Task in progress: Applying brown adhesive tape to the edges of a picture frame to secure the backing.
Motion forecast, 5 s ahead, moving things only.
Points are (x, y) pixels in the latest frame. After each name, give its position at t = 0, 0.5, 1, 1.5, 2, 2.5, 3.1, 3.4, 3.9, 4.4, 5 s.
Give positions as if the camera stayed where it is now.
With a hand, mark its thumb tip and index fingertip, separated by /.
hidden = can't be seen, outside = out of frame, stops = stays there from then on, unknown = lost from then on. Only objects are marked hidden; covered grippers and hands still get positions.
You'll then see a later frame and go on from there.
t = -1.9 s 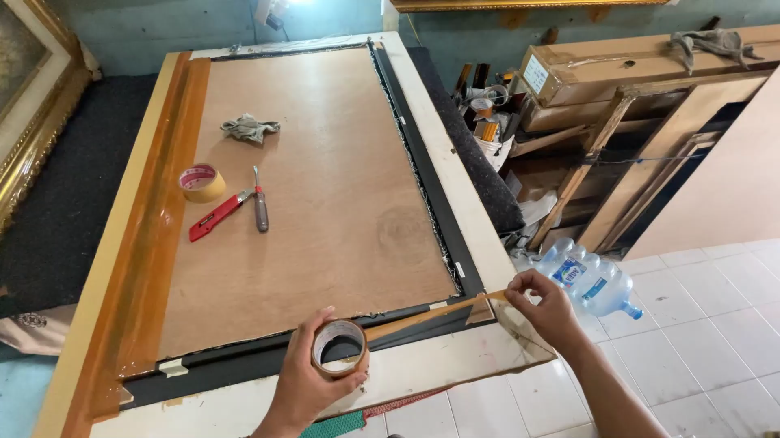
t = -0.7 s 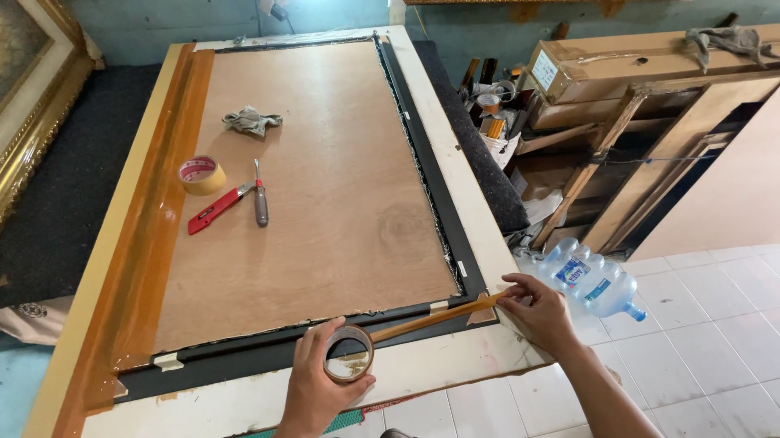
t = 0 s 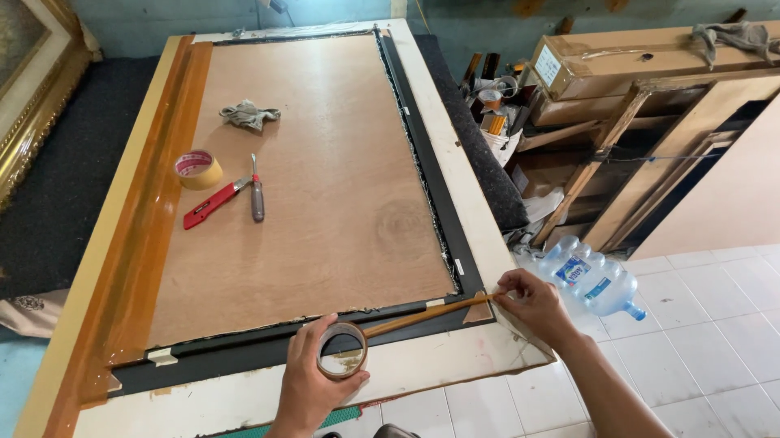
brown tape roll: (342, 349) (341, 349) (341, 348) (341, 350) (342, 352) (339, 350) (172, 380) (44, 392) outside outside outside
left hand: (367, 375)/(336, 318) (366, 373)/(335, 319) (366, 371)/(334, 317) (367, 373)/(335, 318) (367, 375)/(341, 361) (349, 394)/(336, 374) (163, 393)/(169, 393) (7, 416)/(37, 407) outside outside outside
right hand: (494, 298)/(500, 290) (489, 296)/(494, 274) (478, 278)/(470, 261) (473, 278)/(478, 281) (487, 291)/(466, 264) (409, 355)/(378, 300) (328, 383)/(321, 303) (211, 386)/(195, 310) (88, 404)/(96, 331) (63, 394)/(68, 329) (78, 391)/(78, 325)

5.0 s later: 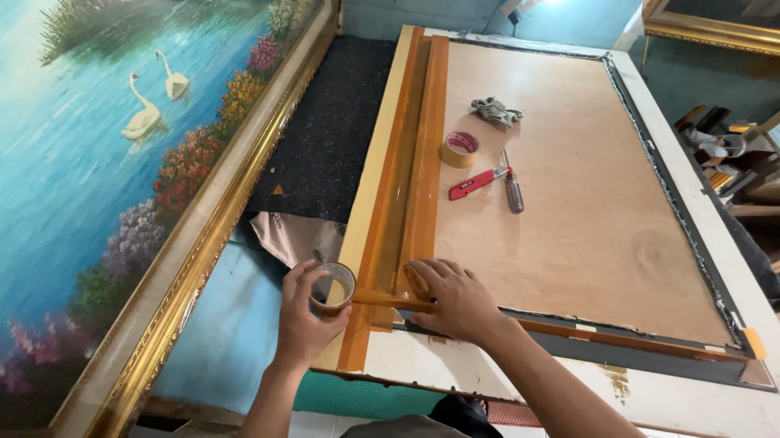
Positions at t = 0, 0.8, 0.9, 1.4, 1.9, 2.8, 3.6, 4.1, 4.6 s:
red utility knife: (474, 184) (474, 184) (474, 184) (474, 184) (474, 184) (474, 184) (465, 204) (435, 267) (393, 345)
left hand: (346, 307)/(329, 274) (345, 308)/(327, 276) (345, 308)/(328, 275) (345, 307)/(328, 275) (346, 305)/(328, 273) (349, 300)/(330, 268) (356, 292)/(326, 256) (351, 291)/(324, 249) (336, 296)/(324, 247)
right hand: (410, 318)/(411, 260) (411, 325)/(406, 265) (408, 322)/(406, 264) (401, 316)/(404, 264) (399, 314)/(398, 262) (433, 283)/(429, 247) (454, 207)/(461, 210) (429, 278)/(429, 246) (387, 318)/(367, 336)

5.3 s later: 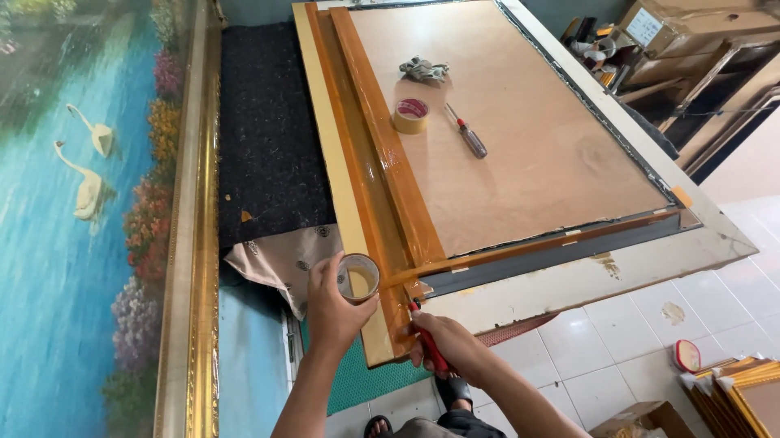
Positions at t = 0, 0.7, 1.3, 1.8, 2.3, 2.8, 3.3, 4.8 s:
brown tape roll: (357, 277) (326, 275) (384, 223) (440, 189) stops
red utility knife: (425, 337) (422, 319) (470, 240) (488, 200) (488, 193) (493, 198) stops
left hand: (377, 296)/(343, 253) (347, 289)/(308, 253) (410, 236)/(369, 194) (454, 209)/(429, 159) (386, 263)/(384, 250) (401, 287)/(392, 276) (399, 279)/(394, 277) (409, 263)/(397, 261)
right hand: (417, 310)/(405, 338) (411, 296)/(398, 318) (466, 243)/(462, 238) (492, 204)/(491, 189) (492, 205)/(494, 187) (499, 282)/(500, 278) (488, 300)/(486, 294) (426, 281)/(428, 274)

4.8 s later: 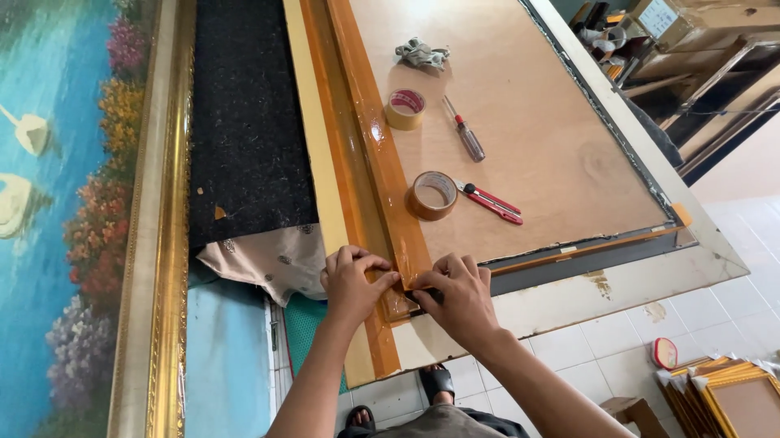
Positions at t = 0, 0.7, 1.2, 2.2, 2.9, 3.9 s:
left hand: (400, 274)/(386, 270) (409, 282)/(388, 268) (414, 266)/(385, 269) (402, 248)/(381, 258) (664, 236)/(649, 209) (692, 240)/(673, 214)
right hand: (416, 296)/(420, 288) (430, 294)/(434, 289) (443, 279)/(447, 274) (509, 286)/(511, 281) (742, 214)/(728, 212) (691, 197)/(683, 190)

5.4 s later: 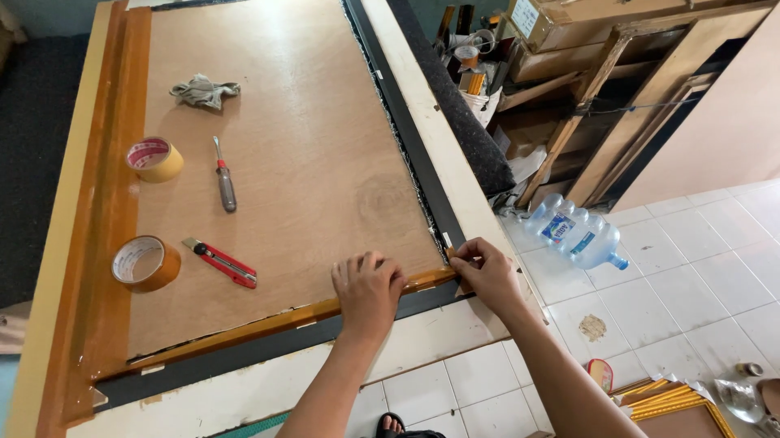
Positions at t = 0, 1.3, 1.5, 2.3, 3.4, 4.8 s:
crumpled gray rag: (204, 91) (204, 91) (204, 91) (204, 91) (193, 87) (206, 356)
left hand: (403, 281)/(396, 281) (48, 425)/(40, 418) (39, 407)/(29, 403) (80, 363)/(64, 363) (75, 157)/(67, 135) (53, 372)/(8, 341)
right hand: (446, 264)/(452, 259) (210, 330)/(216, 327) (120, 364)/(131, 352) (79, 350)/(91, 350) (126, 84)/(138, 79) (139, 380)/(119, 354)

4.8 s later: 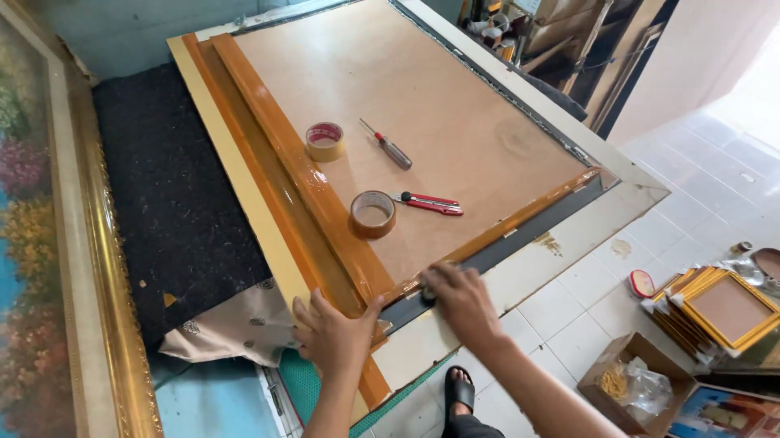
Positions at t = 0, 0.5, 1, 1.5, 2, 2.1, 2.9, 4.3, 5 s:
crumpled gray rag: (433, 290) (414, 297) (495, 239) (528, 224) (524, 223) (552, 206) (601, 170) (573, 195) (559, 204)
left hand: (381, 296)/(314, 293) (381, 294)/(318, 293) (383, 294)/(323, 294) (383, 296)/(334, 299) (522, 270)/(497, 232) (524, 269)/(498, 230) (520, 273)/(499, 227) (524, 271)/(506, 224) (501, 288)/(487, 244)
right hand: (436, 293)/(421, 272) (415, 308)/(401, 294) (496, 248)/(488, 247) (537, 223)/(530, 210) (536, 229)/(525, 207) (562, 207)/(554, 191) (614, 171)/(606, 156) (594, 176)/(621, 162) (582, 187)/(600, 172)

